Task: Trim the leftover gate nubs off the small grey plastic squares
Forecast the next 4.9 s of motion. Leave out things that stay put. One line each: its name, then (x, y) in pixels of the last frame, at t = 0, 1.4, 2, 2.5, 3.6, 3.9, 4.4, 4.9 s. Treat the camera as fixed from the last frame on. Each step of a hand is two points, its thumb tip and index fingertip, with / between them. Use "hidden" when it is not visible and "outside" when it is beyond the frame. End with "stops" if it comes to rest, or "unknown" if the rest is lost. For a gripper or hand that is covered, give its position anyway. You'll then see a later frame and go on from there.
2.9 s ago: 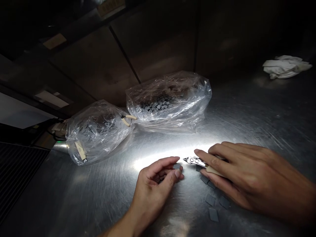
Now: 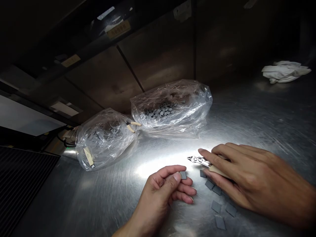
metal nippers with cream handles: (208, 165) (225, 149) (214, 172) (213, 173) (213, 175) (216, 170) (215, 172) (215, 173)
small grey plastic square: (183, 175) (193, 163) (189, 168) stops
left hand: (183, 172)/(187, 170) (196, 164)/(192, 160) (191, 166)/(192, 162) (191, 166)/(191, 165) (192, 167)/(192, 165) (193, 167)/(192, 163) (191, 166)/(192, 163) (194, 167)/(194, 164)
right hand: (212, 169)/(200, 155) (228, 154)/(215, 138) (217, 174)/(207, 163) (215, 173)/(202, 161) (218, 176)/(204, 164) (219, 173)/(206, 161) (218, 173)/(206, 160) (219, 175)/(205, 162)

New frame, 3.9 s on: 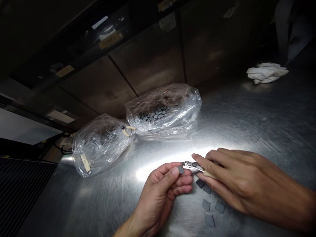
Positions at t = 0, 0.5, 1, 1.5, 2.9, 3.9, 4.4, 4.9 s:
metal nippers with cream handles: (202, 170) (202, 172) (202, 173) (203, 173) (203, 177) (214, 165) (212, 168) (209, 171)
small grey plastic square: (181, 170) (181, 170) (181, 171) (181, 170) (181, 171) (178, 173) (181, 184) hidden
small grey plastic square: (202, 170) (202, 170) (202, 170) (202, 170) (202, 170) (202, 170) (201, 175) (200, 181)
left hand: (182, 168)/(183, 165) (181, 167)/(183, 164) (183, 168)/(185, 165) (183, 168)/(185, 166) (182, 168)/(179, 165) (179, 165)/(185, 166) (184, 170)/(192, 174) (194, 182)/(197, 184)
right hand: (205, 173)/(195, 162) (204, 173)/(194, 161) (206, 174)/(194, 163) (206, 175)/(197, 167) (204, 179)/(194, 168) (218, 169)/(213, 168) unknown

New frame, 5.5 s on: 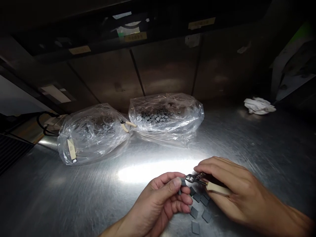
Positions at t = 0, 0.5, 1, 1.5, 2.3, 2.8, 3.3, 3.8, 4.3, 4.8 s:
left hand: (184, 179)/(186, 177) (182, 177)/(182, 178) (184, 178)/(183, 179) (185, 178)/(183, 179) (182, 176)/(183, 179) (180, 175)/(180, 185) (177, 174)/(179, 180) (176, 175)/(185, 176) (180, 176)/(186, 178) (180, 175)/(185, 179)
right hand: (208, 181)/(195, 174) (205, 182)/(202, 184) (206, 184)/(202, 186) (207, 184)/(200, 186) (212, 176)/(198, 170) (212, 176)/(199, 169) (208, 182)/(195, 170) (206, 180)/(195, 170) (206, 180)/(196, 169) (206, 179)/(194, 166)

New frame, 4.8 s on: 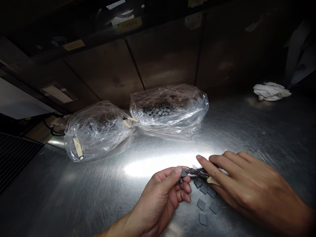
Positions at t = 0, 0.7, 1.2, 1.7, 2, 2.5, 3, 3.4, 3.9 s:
right hand: (212, 171)/(199, 158) (219, 170)/(200, 161) (212, 171)/(199, 160) stops

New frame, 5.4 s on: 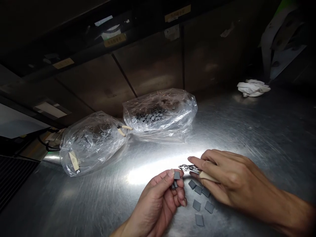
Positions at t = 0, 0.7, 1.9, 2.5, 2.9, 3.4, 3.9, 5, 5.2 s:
metal nippers with cream handles: (199, 172) (198, 180) (201, 174) (204, 172) (206, 174) (206, 177) (202, 174) (200, 177) (200, 177)
small grey plastic square: hidden hidden hidden hidden (193, 179) (181, 181) (179, 177) stops
left hand: (178, 171)/(181, 177) (177, 169)/(182, 173) (177, 170)/(181, 174) (184, 179)/(185, 177) (184, 181)/(188, 181) (182, 178)/(187, 184) (179, 174)/(183, 173) (179, 174)/(185, 177) (179, 174)/(184, 177)
right hand: (200, 173)/(192, 166) (200, 175)/(190, 169) (204, 172)/(192, 166) (206, 173)/(199, 174) (195, 179)/(191, 174) (200, 179)/(190, 174) (205, 170)/(193, 164) (204, 171)/(194, 166) (204, 171)/(194, 166)

